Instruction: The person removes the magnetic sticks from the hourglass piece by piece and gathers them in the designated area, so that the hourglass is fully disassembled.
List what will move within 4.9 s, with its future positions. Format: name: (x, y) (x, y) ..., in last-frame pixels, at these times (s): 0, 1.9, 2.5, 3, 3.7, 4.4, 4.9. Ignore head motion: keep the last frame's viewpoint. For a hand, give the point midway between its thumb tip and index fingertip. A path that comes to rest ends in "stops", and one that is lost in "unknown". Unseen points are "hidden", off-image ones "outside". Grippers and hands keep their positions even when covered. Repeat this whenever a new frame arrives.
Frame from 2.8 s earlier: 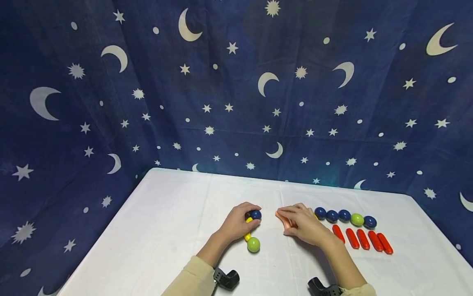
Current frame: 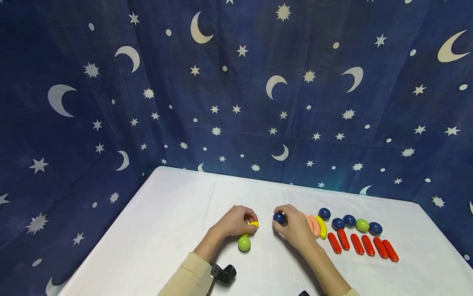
dark blue magnetic ball: (279, 218) (391, 230) stops
right hand: (276, 219) (397, 231) (399, 222) (350, 229) (345, 237) (346, 239) (344, 232)

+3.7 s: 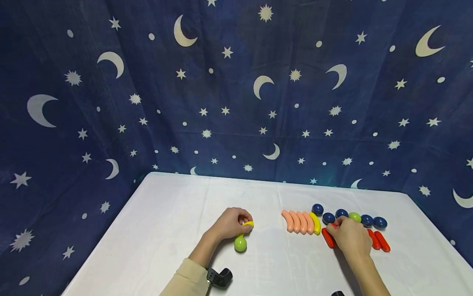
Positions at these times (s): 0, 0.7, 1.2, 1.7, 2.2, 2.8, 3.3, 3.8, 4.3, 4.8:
yellow curved magnetic stick: (246, 226) (246, 226) (246, 226) (247, 226) (247, 226) (248, 230) (249, 229) (252, 230) (258, 231) (276, 217)
lime green magnetic ball: (240, 244) (240, 244) (240, 244) (240, 244) (240, 244) (238, 246) (236, 242) (240, 231) (242, 228) (241, 227)
red straight magnetic stick: (335, 228) (336, 232) (337, 239) stops
left hand: (252, 227) (252, 228) (252, 228) (252, 227) (253, 227) (248, 234) (246, 235) (245, 236) (247, 232) (247, 231)
right hand: (338, 231) (338, 234) (336, 227) (332, 220) (334, 213) (258, 229) (255, 232) (252, 232) (256, 232) (275, 216)

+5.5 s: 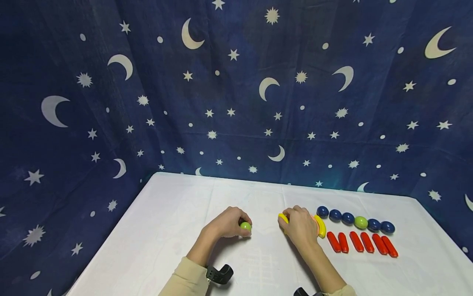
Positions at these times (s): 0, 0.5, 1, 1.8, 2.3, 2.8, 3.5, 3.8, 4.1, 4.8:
lime green magnetic ball: (245, 228) (245, 228) (245, 228) (247, 227) (248, 227) (280, 217) (377, 208) (368, 209) (363, 211) (364, 213)
left hand: (252, 233) (252, 233) (252, 233) (232, 215) (234, 216) (233, 217) (233, 217) (233, 217) (234, 216) (233, 211)
right hand: (284, 218) (288, 227) (289, 228) (251, 230) (248, 228) (284, 219) (383, 211) (373, 212) (368, 213) (368, 207)

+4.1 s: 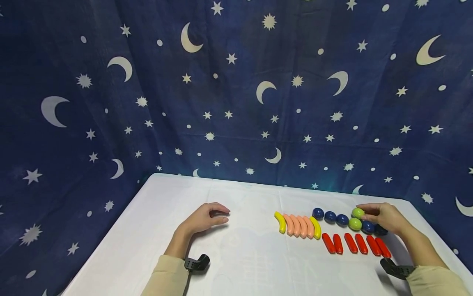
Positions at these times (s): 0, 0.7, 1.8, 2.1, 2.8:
left hand: (230, 217) (230, 212) (231, 206) (234, 209) unknown
right hand: (362, 215) (363, 208) (370, 231) (378, 234) (377, 240)

